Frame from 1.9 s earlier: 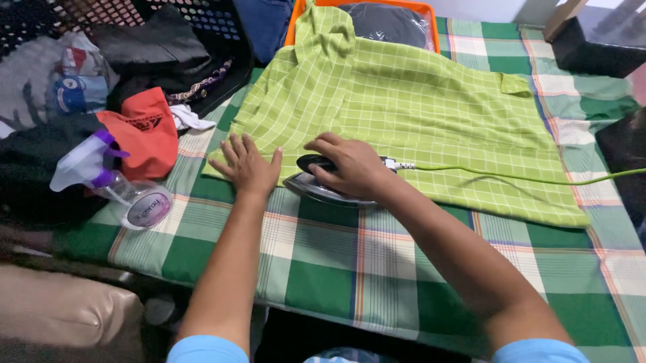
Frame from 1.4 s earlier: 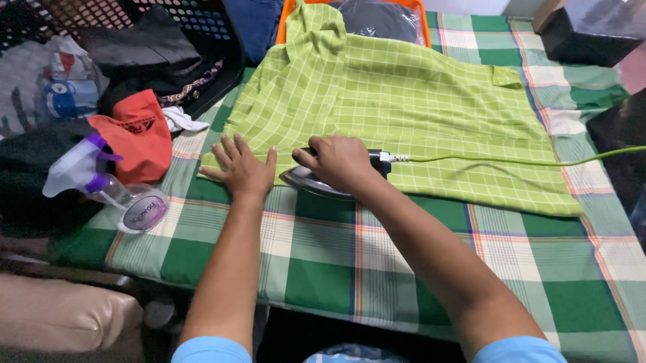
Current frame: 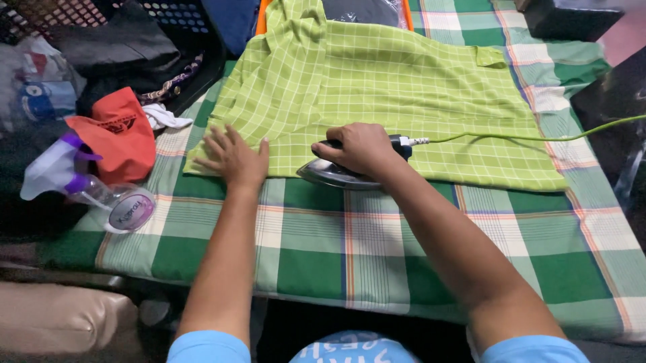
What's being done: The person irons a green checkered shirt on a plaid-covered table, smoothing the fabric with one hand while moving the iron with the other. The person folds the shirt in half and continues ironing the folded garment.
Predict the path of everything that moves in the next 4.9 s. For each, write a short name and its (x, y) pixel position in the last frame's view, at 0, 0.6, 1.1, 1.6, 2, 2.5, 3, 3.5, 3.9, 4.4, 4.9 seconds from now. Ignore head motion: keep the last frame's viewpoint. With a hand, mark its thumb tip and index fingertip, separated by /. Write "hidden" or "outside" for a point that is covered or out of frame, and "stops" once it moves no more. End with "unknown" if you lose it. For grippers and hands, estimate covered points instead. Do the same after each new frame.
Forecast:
black and silver iron with green cord: (354, 165) (376, 162) (402, 162) (435, 163) (464, 166) (507, 168) (539, 180) (587, 252) (582, 243) (593, 244) (593, 244)
left hand: (266, 141)/(226, 126) (285, 145)/(250, 132) (249, 148)/(211, 139) (248, 149)/(212, 140) (249, 149)/(213, 140) (249, 147)/(210, 138) (249, 146)/(210, 137) (248, 147)/(209, 138) (263, 134)/(235, 117) (271, 125)/(248, 110) (272, 121)/(247, 105)
right hand: (314, 149)/(332, 148) (340, 142)/(357, 146) (368, 139)/(383, 146) (405, 141)/(418, 143) (439, 148)/(451, 152) (487, 140)/(500, 155) (519, 141)/(531, 159) (592, 198)/(602, 220) (596, 183)/(608, 192) (362, 135)/(369, 131) (311, 22)/(328, 19)

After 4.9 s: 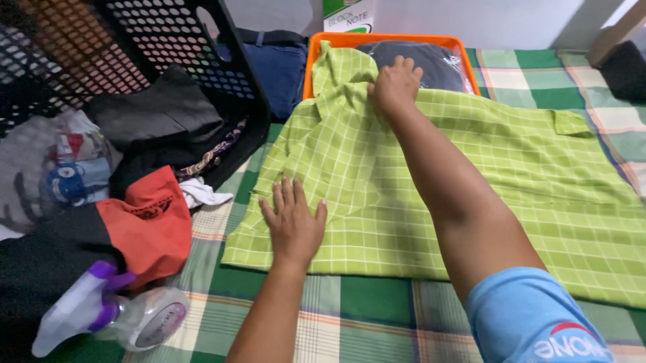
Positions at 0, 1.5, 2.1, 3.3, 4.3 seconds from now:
lime green checkered shirt: (444, 182) (446, 178) (452, 193) (447, 191) (432, 184)
left hand: (324, 200)/(295, 177) (259, 229)/(259, 213) (253, 270)/(255, 250) (236, 270)/(236, 262) (344, 257)/(329, 222)
right hand: (367, 84)/(386, 79) (496, 196)/(494, 195) (535, 273)/(523, 259) (541, 293)/(529, 277) (454, 254)/(456, 222)

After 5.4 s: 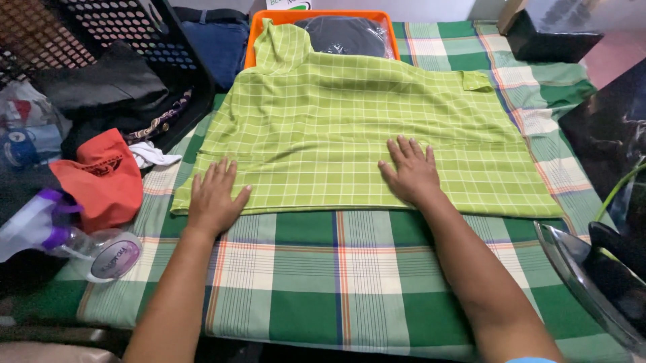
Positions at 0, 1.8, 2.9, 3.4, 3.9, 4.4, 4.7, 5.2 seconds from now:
black and silver iron with green cord: (599, 277) (552, 262) (227, 195) (225, 194) (228, 195) (233, 192) (230, 193) (224, 194)
left hand: (251, 188)/(235, 165) (200, 220)/(181, 202) (186, 213)/(183, 208) (190, 221)/(184, 210) (190, 222)/(183, 209) (190, 223)/(183, 210) (211, 221)/(189, 198) (212, 224)/(186, 203)
right hand: (378, 163)/(389, 144) (535, 229)/(557, 224) (216, 196)/(220, 174) (211, 197)/(216, 176) (212, 194)/(219, 173) (207, 183)/(229, 169) (198, 174)/(225, 172) (188, 177)/(217, 175)

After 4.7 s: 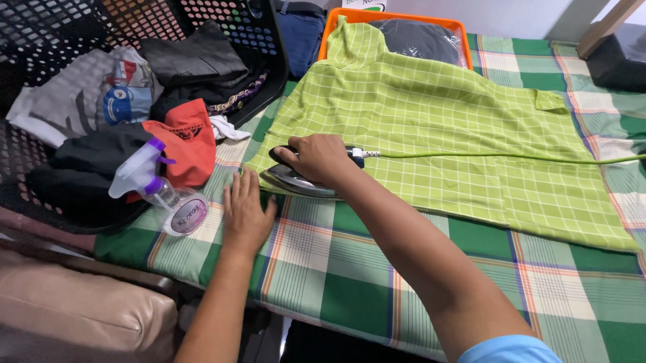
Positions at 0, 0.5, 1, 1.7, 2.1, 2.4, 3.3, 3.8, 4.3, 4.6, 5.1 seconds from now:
black and silver iron with green cord: (311, 173) (309, 173) (309, 172) (332, 172) (337, 174) (339, 175) (348, 174) (351, 172) (357, 174) stops
left hand: (274, 200)/(256, 175) (272, 203)/(250, 179) (270, 204)/(248, 179) (278, 197)/(248, 179) (292, 193)/(274, 165) (292, 194)/(270, 167) (291, 180)/(281, 159) (292, 181)/(280, 159) (292, 181)/(281, 159) (292, 182)/(280, 160) (315, 174)/(307, 152)
right hand: (276, 152)/(296, 155) (269, 153)/(289, 156) (270, 151)/(290, 154) (296, 147)/(316, 152) (301, 143)/(321, 150) (304, 147)/(323, 153) (313, 145)/(331, 153) (320, 136)/(337, 145) (328, 136)/(342, 143) (331, 139)/(348, 148) (333, 138)/(345, 146)

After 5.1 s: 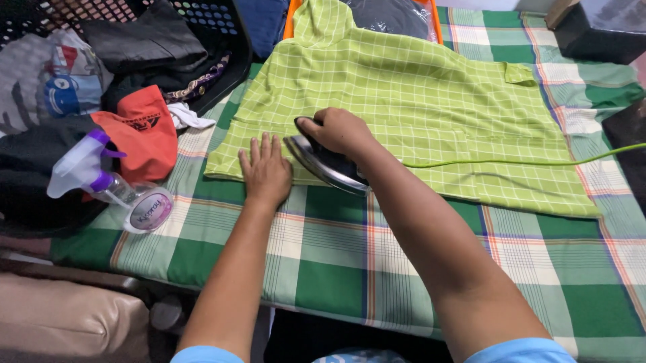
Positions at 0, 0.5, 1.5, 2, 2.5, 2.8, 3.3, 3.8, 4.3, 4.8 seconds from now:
black and silver iron with green cord: (329, 158) (337, 157) (356, 148) (354, 152) (353, 152) (357, 151) (362, 150) (369, 148) (370, 147) (374, 144)
left hand: (285, 160)/(277, 137) (284, 159)/(275, 138) (284, 161)/(275, 138) (309, 156)/(302, 131) (308, 156)/(300, 131) (308, 156)/(300, 132) (308, 156)/(299, 132) (307, 156)/(299, 133) (332, 146)/(324, 120) (333, 150)/(322, 125)
right hand: (298, 120)/(313, 128) (307, 117)/(322, 128) (329, 107)/(345, 119) (326, 110)/(342, 122) (327, 111)/(341, 122) (331, 109)/(345, 121) (337, 108)/(351, 117) (348, 100)/(360, 111) (350, 100)/(365, 110) (357, 102)/(354, 92)

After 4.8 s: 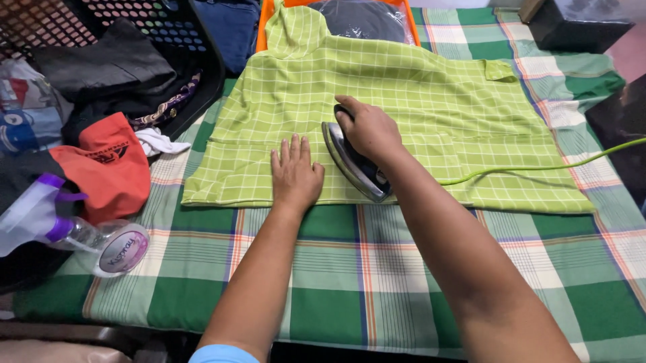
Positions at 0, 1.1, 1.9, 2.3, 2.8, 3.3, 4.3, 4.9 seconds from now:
black and silver iron with green cord: (359, 157) (367, 159) (366, 157) (364, 153) (368, 168) (359, 169) (390, 164) (369, 161)
left hand: (318, 166)/(304, 140) (317, 166)/(303, 140) (320, 165)/(310, 137) (319, 166)/(313, 138) (318, 166)/(312, 139) (317, 164)/(308, 139) (332, 165)/(324, 139) (328, 164)/(323, 138)
right hand: (337, 115)/(334, 105) (350, 127)/(341, 107) (347, 128)/(335, 106) (345, 122)/(337, 102) (350, 130)/(346, 110) (343, 128)/(347, 109) (379, 129)/(377, 108) (355, 128)/(349, 108)

